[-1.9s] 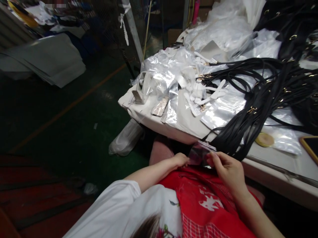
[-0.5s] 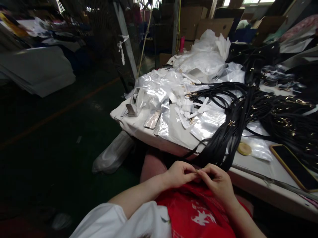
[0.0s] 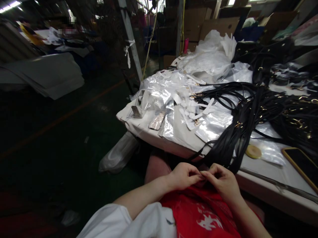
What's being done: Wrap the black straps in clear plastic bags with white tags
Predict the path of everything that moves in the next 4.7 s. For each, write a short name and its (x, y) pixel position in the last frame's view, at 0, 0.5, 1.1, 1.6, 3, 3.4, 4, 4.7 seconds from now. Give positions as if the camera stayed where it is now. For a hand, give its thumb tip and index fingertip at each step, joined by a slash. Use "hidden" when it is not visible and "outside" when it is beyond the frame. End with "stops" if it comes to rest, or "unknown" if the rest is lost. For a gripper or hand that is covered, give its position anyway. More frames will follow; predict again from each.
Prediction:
long clear plastic sleeve: (202, 177) (198, 178) (199, 184) (204, 178) (197, 173) (199, 174) (204, 180) (208, 174)
black strap with gold clasps: hidden hidden hidden (230, 175) (245, 176) (248, 174) (253, 171) (239, 162)
left hand: (205, 179)/(204, 181) (205, 185)/(201, 186) (209, 184)/(202, 190) (206, 179)/(205, 184) (202, 179)/(198, 179) (203, 183)/(200, 180) (207, 171)/(212, 184) (211, 169)/(214, 173)
right hand: (203, 171)/(210, 180) (199, 174)/(203, 181) (205, 174)/(209, 181) (225, 176)/(225, 183) (307, 169)/(270, 171) unknown

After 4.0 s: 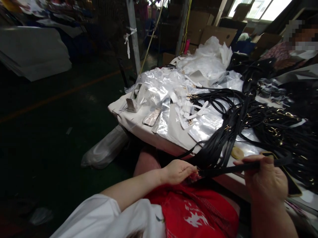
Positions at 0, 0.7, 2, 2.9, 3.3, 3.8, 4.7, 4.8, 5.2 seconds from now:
long clear plastic sleeve: (194, 176) (197, 171) (187, 160) (186, 164) (186, 165) (217, 140) (198, 165) (198, 163) (200, 162)
black strap with gold clasps: (238, 169) (226, 161) (198, 150) (191, 158) (199, 155) (227, 126) (210, 161) (210, 161) (213, 160)
left hand: (198, 168)/(200, 181) (201, 166)/(203, 170) (182, 155)/(182, 166) (185, 155)/(186, 165) (188, 155)/(187, 166) (221, 127)/(216, 142) (208, 171)/(197, 172) (208, 171)/(197, 172) (208, 168)/(199, 170)
right hand: (266, 156)/(247, 160) (238, 153)/(218, 151) (203, 150)/(196, 144) (191, 157)/(189, 156) (210, 143)/(207, 143) (224, 132)/(221, 134) (214, 156)/(208, 153) (214, 157)/(207, 153) (218, 158)/(210, 154)

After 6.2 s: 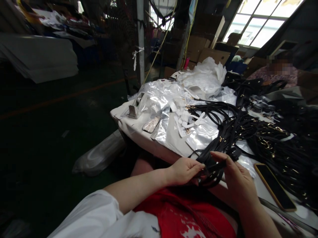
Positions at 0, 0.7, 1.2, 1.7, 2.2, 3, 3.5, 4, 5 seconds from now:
long clear plastic sleeve: (200, 175) (203, 165) (205, 166) (222, 157) (237, 148) (216, 176) (214, 144) (213, 123) (194, 109)
black strap with gold clasps: (214, 167) (217, 160) (219, 159) (236, 143) (246, 138) (230, 171) (219, 142) (212, 124) (188, 115)
left hand: (205, 166)/(205, 178) (202, 158)/(200, 167) (209, 157)/(212, 166) (229, 142)/(225, 160) (250, 127)/(240, 149) (215, 168)/(215, 183) unknown
right hand: (226, 158)/(214, 155) (210, 159)/(208, 155) (232, 147)/(219, 143) (249, 128)/(233, 125) (259, 125)/(236, 118) (251, 163)/(233, 167) unknown

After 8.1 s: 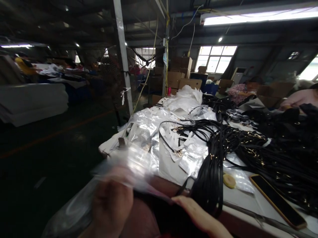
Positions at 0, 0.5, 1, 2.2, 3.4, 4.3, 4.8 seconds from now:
long clear plastic sleeve: (137, 173) (170, 214) (183, 198) (187, 206) (191, 201) (203, 214) (207, 218)
black strap with gold clasps: hidden hidden hidden hidden hidden (222, 175) (229, 186)
left hand: (125, 181)/(145, 182) (176, 179)/(178, 189) (190, 205)/(189, 199) (192, 212)/(190, 218) (191, 212)/(190, 215) (204, 216)/(202, 228) (204, 217)/(204, 236)
right hand: (180, 200)/(172, 205) (182, 212)/(179, 205) (189, 195)/(188, 197) (187, 200)/(189, 207) (188, 212)/(187, 192) (215, 186)/(214, 191) (209, 184)/(205, 189)

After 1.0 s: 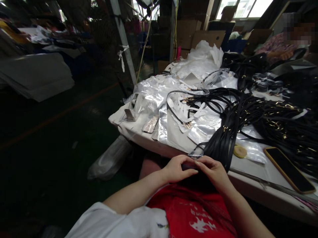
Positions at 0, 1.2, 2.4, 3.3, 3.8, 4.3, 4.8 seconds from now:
long clear plastic sleeve: (190, 165) (194, 172) (199, 169) (210, 181) (215, 185) (198, 170) (196, 171)
black strap with gold clasps: hidden hidden hidden (236, 148) (246, 160) (249, 162) (240, 167)
left hand: (197, 171)/(196, 166) (198, 177)/(196, 180) (198, 176)/(196, 178) (211, 183)/(207, 190) (212, 184)/(209, 195) (201, 172)/(198, 179) (198, 174)/(196, 179)
right hand: (197, 163)/(195, 165) (194, 167)/(196, 173) (195, 176)/(195, 160) (225, 158)/(223, 162) (221, 157)/(215, 160) (226, 156)/(214, 158) (222, 160)/(213, 164)

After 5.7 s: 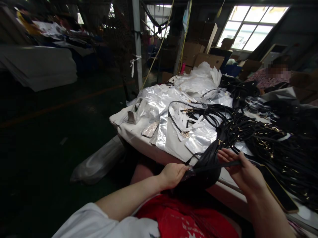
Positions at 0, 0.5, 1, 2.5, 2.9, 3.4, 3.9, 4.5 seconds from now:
long clear plastic sleeve: (188, 174) (190, 172) (188, 168) (187, 170) (187, 168) (188, 170) (193, 168) (193, 163)
black strap with gold clasps: (224, 165) (212, 161) (204, 160) (199, 162) (198, 158) (198, 163) (202, 160) (211, 149)
left hand: (190, 167)/(186, 178) (191, 163)/(189, 173) (186, 161)/(185, 173) (186, 163)/(187, 173) (186, 161)/(187, 171) (188, 163)/(187, 173) (194, 160)/(192, 172) (192, 152)/(191, 165)
right hand: (233, 150)/(219, 151) (221, 146)/(208, 146) (215, 148)/(205, 146) (201, 155)/(197, 155) (199, 161)/(194, 159) (194, 167)/(194, 169) (198, 166)/(197, 167) (216, 146)/(217, 142)

